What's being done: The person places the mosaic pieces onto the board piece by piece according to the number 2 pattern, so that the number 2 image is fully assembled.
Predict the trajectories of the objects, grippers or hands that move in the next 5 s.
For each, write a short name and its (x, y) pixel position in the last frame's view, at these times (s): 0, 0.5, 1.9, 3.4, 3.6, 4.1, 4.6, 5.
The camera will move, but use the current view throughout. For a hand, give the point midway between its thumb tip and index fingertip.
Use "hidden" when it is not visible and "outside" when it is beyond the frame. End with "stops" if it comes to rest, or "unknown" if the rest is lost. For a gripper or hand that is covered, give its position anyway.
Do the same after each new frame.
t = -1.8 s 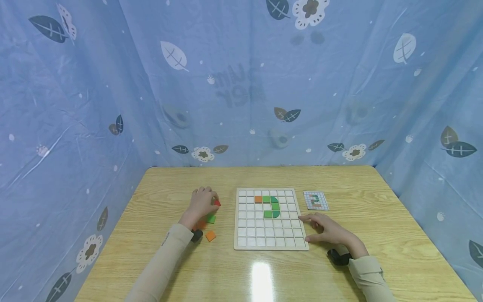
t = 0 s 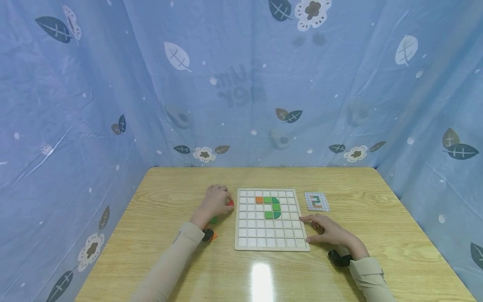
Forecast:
red quarter-circle mosaic tile: (231, 203) (241, 204) (260, 212) (260, 216) stops
left hand: (233, 206) (244, 207) (263, 215) (260, 216) (256, 215) (247, 214) (236, 213) (229, 214)

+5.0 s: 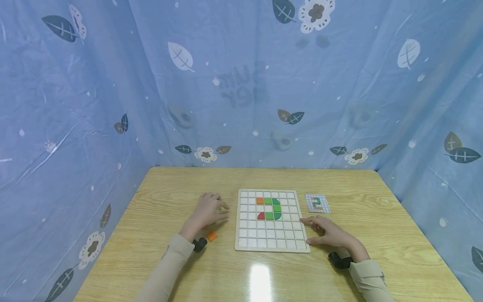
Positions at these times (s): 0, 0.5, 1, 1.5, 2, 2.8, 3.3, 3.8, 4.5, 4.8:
green square mosaic tile: (212, 219) (212, 219) (213, 219) (215, 219) (223, 217) (242, 218) (250, 220) (257, 222) (260, 224) (261, 223)
left hand: (230, 214) (219, 220) (216, 221) (217, 221) (225, 220) (245, 221) (253, 223) (260, 226) (264, 227) (265, 227)

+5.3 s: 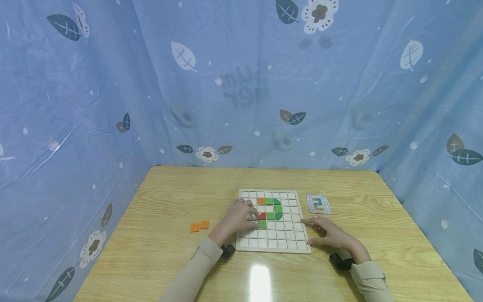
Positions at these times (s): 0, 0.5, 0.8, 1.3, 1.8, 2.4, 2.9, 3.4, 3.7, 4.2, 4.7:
orange square mosaic tile: (195, 227) (195, 227) (195, 227) (195, 227) (195, 227) (195, 227) (195, 227) (195, 227) (195, 228) (196, 223) (207, 221)
left hand: (260, 224) (249, 222) (243, 221) (232, 220) (220, 222) (211, 224) (202, 228) (193, 231) (193, 231) (193, 226) (205, 225)

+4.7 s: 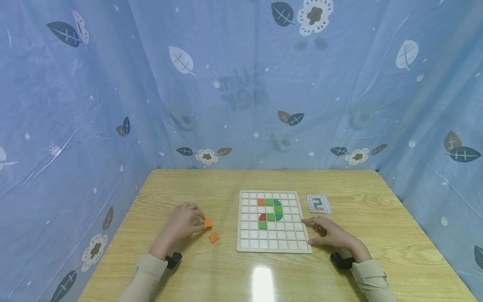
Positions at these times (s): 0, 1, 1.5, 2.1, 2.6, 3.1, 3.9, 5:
orange square mosaic tile: (208, 222) (226, 224) (234, 226) (245, 228) (255, 231) (261, 233) stops
left hand: (206, 226) (224, 227) (233, 228) (245, 231) (254, 234) (260, 237) (261, 237) (240, 226)

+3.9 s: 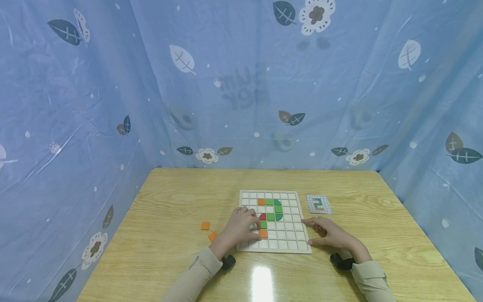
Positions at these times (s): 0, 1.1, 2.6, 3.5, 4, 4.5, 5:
orange square mosaic tile: (205, 226) (205, 226) (205, 226) (205, 226) (208, 223) (214, 223) (223, 224)
left hand: (261, 237) (240, 226) (210, 226) (205, 228) (207, 225) (214, 226) (223, 226)

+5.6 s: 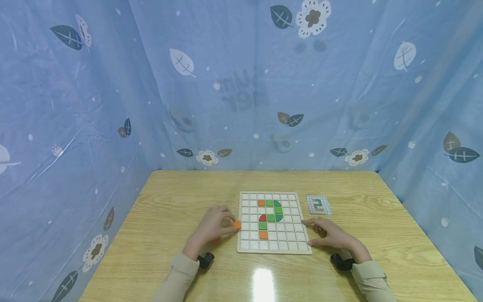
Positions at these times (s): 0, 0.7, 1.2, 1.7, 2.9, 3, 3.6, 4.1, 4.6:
orange square mosaic tile: (237, 225) (255, 227) (266, 231) (272, 235) stops
left hand: (237, 228) (256, 232) (267, 235) (273, 238) (265, 232) (262, 231) (246, 228) (237, 228) (227, 232)

